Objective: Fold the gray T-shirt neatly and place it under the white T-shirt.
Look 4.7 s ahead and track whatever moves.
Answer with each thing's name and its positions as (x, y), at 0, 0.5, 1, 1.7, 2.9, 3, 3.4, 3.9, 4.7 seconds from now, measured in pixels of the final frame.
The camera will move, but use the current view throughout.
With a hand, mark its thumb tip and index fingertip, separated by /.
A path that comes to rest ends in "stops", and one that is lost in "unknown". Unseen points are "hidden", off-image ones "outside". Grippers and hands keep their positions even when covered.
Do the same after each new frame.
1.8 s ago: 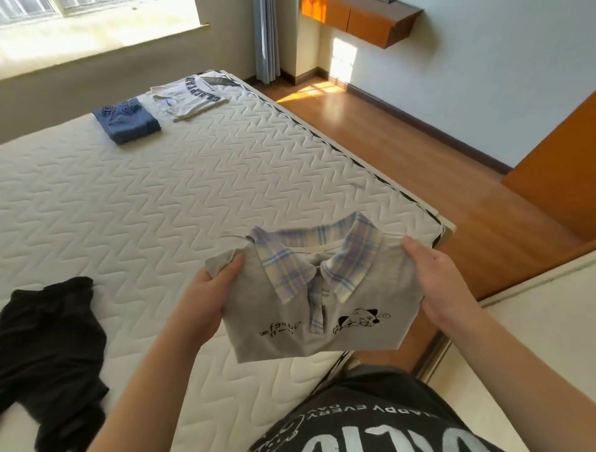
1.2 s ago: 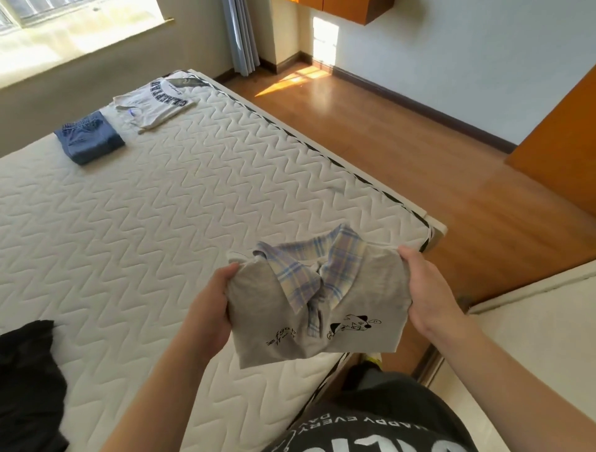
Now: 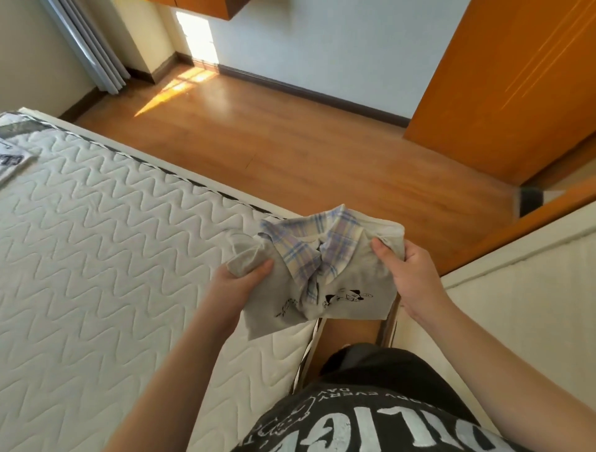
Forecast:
gray T-shirt with plaid collar: (319, 276) (341, 178) (309, 159) (362, 93) (317, 17) (295, 16) (239, 5) outside outside
left hand: (271, 263)/(272, 257) (314, 176)/(306, 183) (285, 161)/(278, 172) (340, 87)/(337, 93) (298, 15)/(292, 22) (275, 13)/(269, 23) (216, 0)/(212, 14) outside outside
right hand: (374, 239)/(367, 239) (369, 150)/(363, 155) (328, 136)/(323, 136) (383, 75)/(377, 81) outside/(323, 0) outside/(302, 1) outside outside outside

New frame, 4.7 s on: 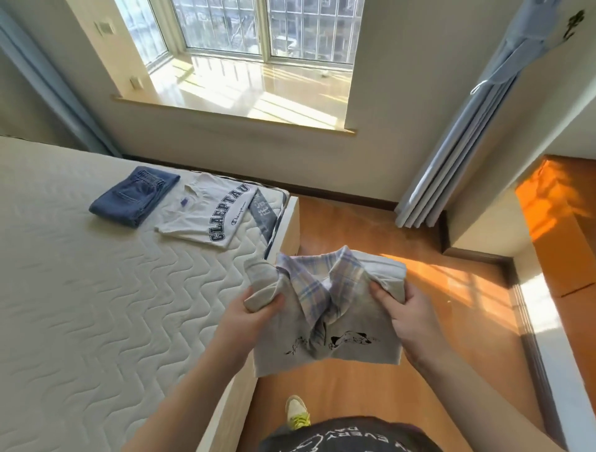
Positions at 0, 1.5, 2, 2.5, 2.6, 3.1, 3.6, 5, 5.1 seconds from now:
gray T-shirt with plaid collar: (328, 311) (253, 154) (233, 157) (224, 167) (220, 173) (211, 194) (216, 208) (209, 205) (210, 206)
left hand: (286, 296)/(285, 287) (225, 166)/(221, 163) (211, 178)/(206, 176) (208, 189)/(203, 187) (206, 194)/(200, 192) (180, 210)/(173, 209) (164, 219)/(161, 220) (212, 236)/(214, 240) (213, 238)/(214, 242)
right hand: (370, 281)/(371, 272) (266, 130)/(263, 130) (241, 133)/(238, 134) (230, 146)/(228, 147) (226, 153)/(224, 154) (204, 168)/(203, 167) (201, 178)/(202, 180) (238, 190)/(245, 187) (242, 191)/(247, 187)

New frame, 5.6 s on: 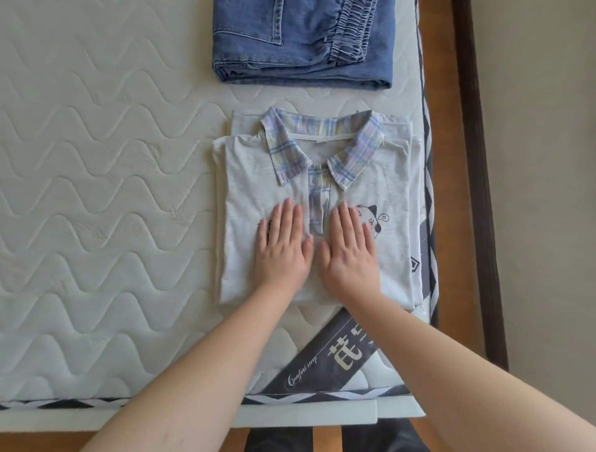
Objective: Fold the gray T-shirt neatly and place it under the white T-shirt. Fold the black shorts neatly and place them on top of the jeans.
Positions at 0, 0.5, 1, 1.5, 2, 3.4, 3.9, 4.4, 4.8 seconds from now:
left hand: (307, 238)/(294, 208) (277, 175)/(255, 145) (297, 156)/(285, 124) (290, 146)/(278, 111) (293, 203)/(276, 172) unknown
right hand: (328, 242)/(341, 210) (351, 185)/(376, 154) (336, 156)/(358, 126) (345, 150)/(366, 120) (349, 199)/(370, 170) unknown

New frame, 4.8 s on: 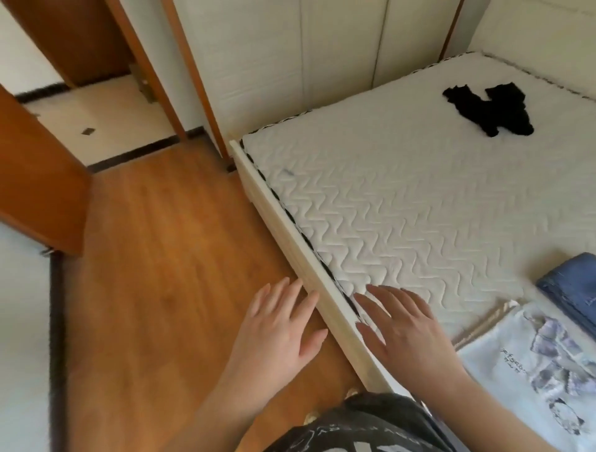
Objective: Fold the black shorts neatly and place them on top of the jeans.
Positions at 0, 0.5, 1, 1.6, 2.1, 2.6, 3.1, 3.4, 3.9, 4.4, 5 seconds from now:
left hand: (321, 329)/(310, 296) (272, 291)/(256, 278) (190, 253)/(180, 249) (115, 190)/(112, 184) (123, 127)/(120, 127) (112, 98)/(112, 99) (129, 60)/(134, 61) (160, 47)/(166, 50) (186, 28)/(193, 32) (221, 18)/(230, 19) (278, 6)/(287, 7)
right hand: (363, 319)/(363, 301) (311, 265)/(309, 252) (216, 237)/(218, 227) (144, 179)/(152, 174) (147, 119)/(151, 116) (131, 93)/(137, 92) (148, 64)/(153, 57) (172, 51)/(181, 51) (204, 42)/(212, 37) (229, 29)/(240, 30) (285, 12)/(295, 16)

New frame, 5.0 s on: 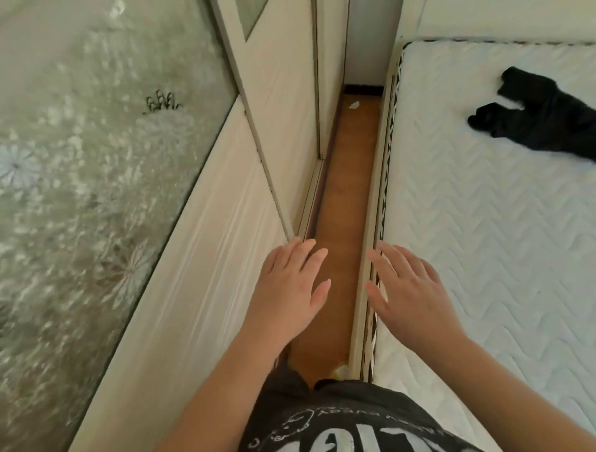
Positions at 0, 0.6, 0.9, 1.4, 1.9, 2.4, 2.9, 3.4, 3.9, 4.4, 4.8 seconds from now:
black shorts: (545, 116) (545, 116) (545, 116) (545, 116) (545, 116) (545, 116) (545, 116) (545, 116) (545, 116) (545, 116) (537, 138)
left hand: (328, 275)/(324, 243) (419, 130)/(420, 118) (459, 80)/(467, 73) (500, 44)/(512, 39) (490, 18)/(510, 9) (503, 7)/outside (517, 4)/outside (518, 15)/(541, 10) (525, 65)/(550, 61) (552, 114)/(574, 110) (557, 122)/(571, 115)
right hand: (369, 280)/(372, 251) (460, 149)/(472, 137) (485, 92)/(501, 86) (522, 54)/(541, 49) (511, 27)/(535, 21) (517, 10)/(542, 10) (535, 4)/(562, 1) (534, 13)/(556, 16) (534, 67)/(559, 69) (541, 124)/(569, 132) (545, 139)/(565, 149)

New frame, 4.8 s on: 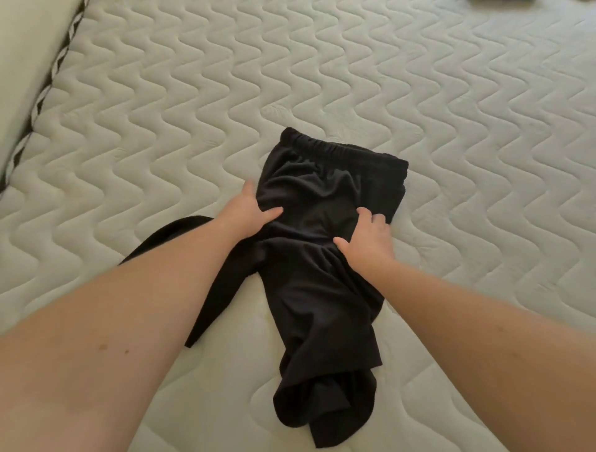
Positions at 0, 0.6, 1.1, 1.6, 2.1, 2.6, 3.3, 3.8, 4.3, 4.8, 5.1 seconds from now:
black shorts: (312, 242) outside outside outside hidden hidden hidden hidden hidden hidden hidden
left hand: (281, 210)/(253, 182) outside (284, 335)/(245, 322) outside unknown
right hand: (336, 236)/(362, 208) outside/(370, 424) (374, 342)/(379, 309) outside/(431, 451) unknown

